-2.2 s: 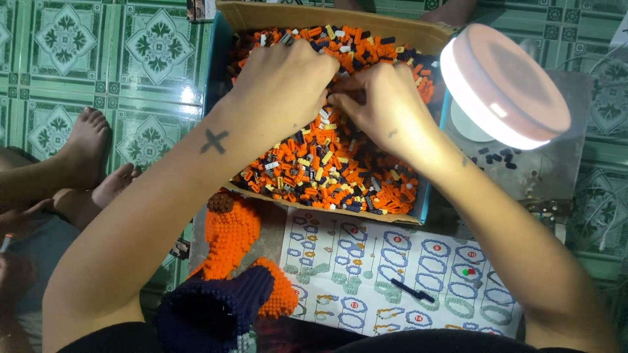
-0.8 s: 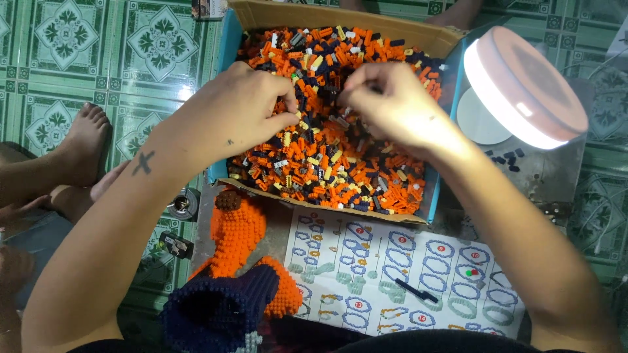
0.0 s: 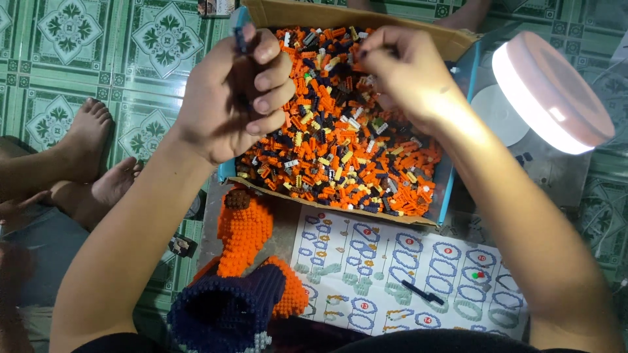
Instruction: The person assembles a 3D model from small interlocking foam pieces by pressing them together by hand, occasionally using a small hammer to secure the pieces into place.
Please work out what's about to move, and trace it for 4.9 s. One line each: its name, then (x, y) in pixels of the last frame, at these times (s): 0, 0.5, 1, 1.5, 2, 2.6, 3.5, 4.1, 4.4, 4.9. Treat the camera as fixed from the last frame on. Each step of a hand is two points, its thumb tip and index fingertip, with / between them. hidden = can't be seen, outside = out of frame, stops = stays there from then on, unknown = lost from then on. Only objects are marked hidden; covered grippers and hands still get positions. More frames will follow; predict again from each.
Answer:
handful of dark navy bricks: (241, 74) (266, 49) hidden hidden hidden (303, 50) (271, 54) (240, 89) (232, 96) (218, 108)
handful of dark navy bricks: hidden hidden (399, 58) hidden hidden hidden (348, 56) (357, 74) (362, 83) (376, 89)
left hand: (250, 30)/(257, 59) (305, 51)/(305, 50) (304, 27)/(316, 40) (312, 41)/(313, 65) (324, 51)/(324, 62) (345, 49)/(341, 50) (296, 47)/(298, 49) (261, 65)/(245, 89) (281, 146)/(291, 132) (237, 92)/(243, 103)
right hand: (364, 61)/(357, 58) (342, 81)/(346, 61) (399, 34)/(392, 50) (354, 75)/(352, 52) (375, 45)/(375, 53) (360, 62)/(346, 64) (315, 56)/(317, 60) (311, 116)/(320, 110) (349, 64)/(348, 76) (323, 123)/(329, 116)

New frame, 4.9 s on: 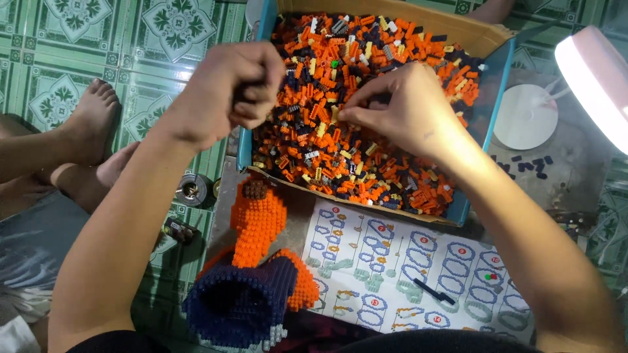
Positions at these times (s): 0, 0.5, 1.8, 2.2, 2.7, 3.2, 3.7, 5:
handful of dark navy bricks: (240, 93) hidden hidden (256, 75) (259, 101) hidden hidden hidden
handful of dark navy bricks: (407, 81) (422, 88) hidden hidden hidden (505, 208) (473, 182) (479, 186)
left hand: (260, 77)/(267, 89) (287, 80)/(287, 105) (279, 62)/(282, 63) (260, 84)/(256, 91) (276, 114)/(274, 109) (427, 278)/(416, 273) (467, 187)/(459, 182) outside
right hand: (344, 114)/(350, 108) (416, 58)/(409, 84) (334, 15)/(364, 66) (293, 71)/(289, 58) (358, 145)/(358, 143) (497, 214)/(494, 202) (481, 192)/(481, 175) (527, 201)/(505, 187)

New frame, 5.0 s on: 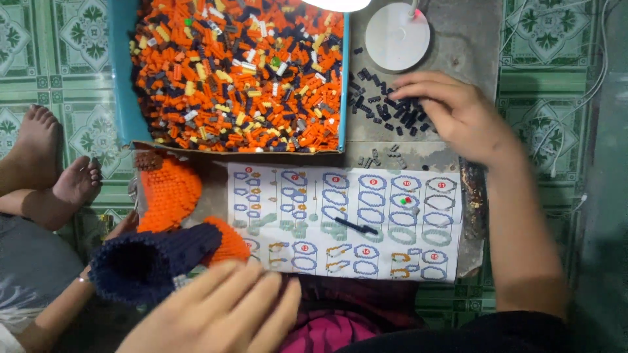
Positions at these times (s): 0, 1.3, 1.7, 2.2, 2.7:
pile of mixed small bricks: (240, 74) (240, 74) (222, 55) (236, 69) (226, 60)
left hand: (276, 308)/(291, 277) (258, 192)/(258, 178) (296, 143)/(300, 121) (214, 106)/(238, 92) (290, 115)/(304, 109)
right hand: (425, 106)/(396, 98) (418, 187)/(407, 176) (423, 201)/(412, 188) (426, 205)/(415, 192) (423, 200)/(413, 186)

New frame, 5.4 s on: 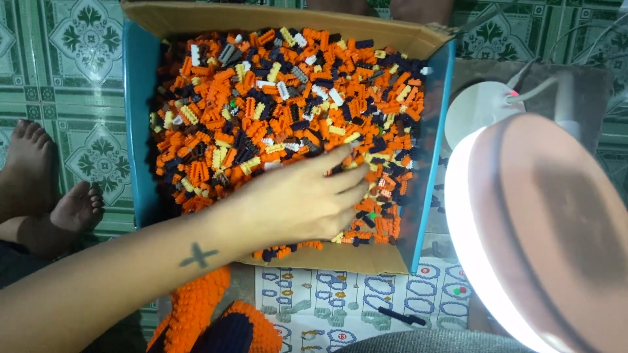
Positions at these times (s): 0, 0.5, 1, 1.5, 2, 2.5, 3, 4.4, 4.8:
pile of mixed small bricks: (289, 132) (293, 133) (292, 142) (283, 134) (283, 134) (298, 148) (299, 153) (264, 141) (281, 138)
left hand: (323, 198)/(341, 198) (297, 180)/(317, 172) (360, 161)/(373, 146) (349, 194)/(363, 160) (293, 191)/(319, 179) (334, 191)/(374, 167) (250, 166)/(270, 149) (230, 170)/(233, 118) (247, 185)/(243, 128)

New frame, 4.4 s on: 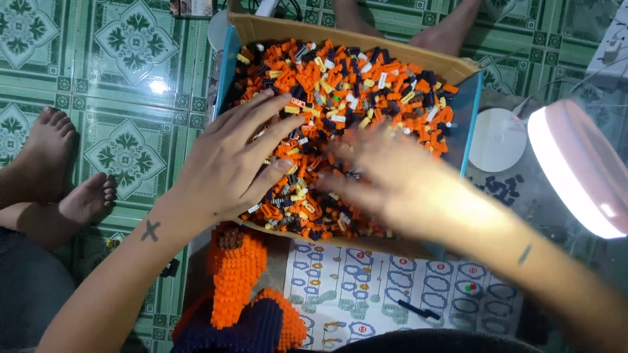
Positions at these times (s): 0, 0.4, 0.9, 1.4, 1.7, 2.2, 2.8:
pile of mixed small bricks: (334, 132) (336, 134) (343, 136) (345, 132) (346, 132) (345, 124) (346, 124)
left hand: (291, 158)/(300, 115) (299, 174)/(299, 125) (321, 214)/(341, 159) (295, 159)/(318, 126) (290, 142)/(312, 118) (323, 215)/(332, 189) (323, 212)/(333, 208)
right hand: (357, 196)/(325, 168) (359, 210)/(328, 171) (388, 207)/(364, 161) (361, 231)/(326, 191) (387, 239)/(364, 199) (374, 245)/(345, 214) (381, 249)/(369, 208)

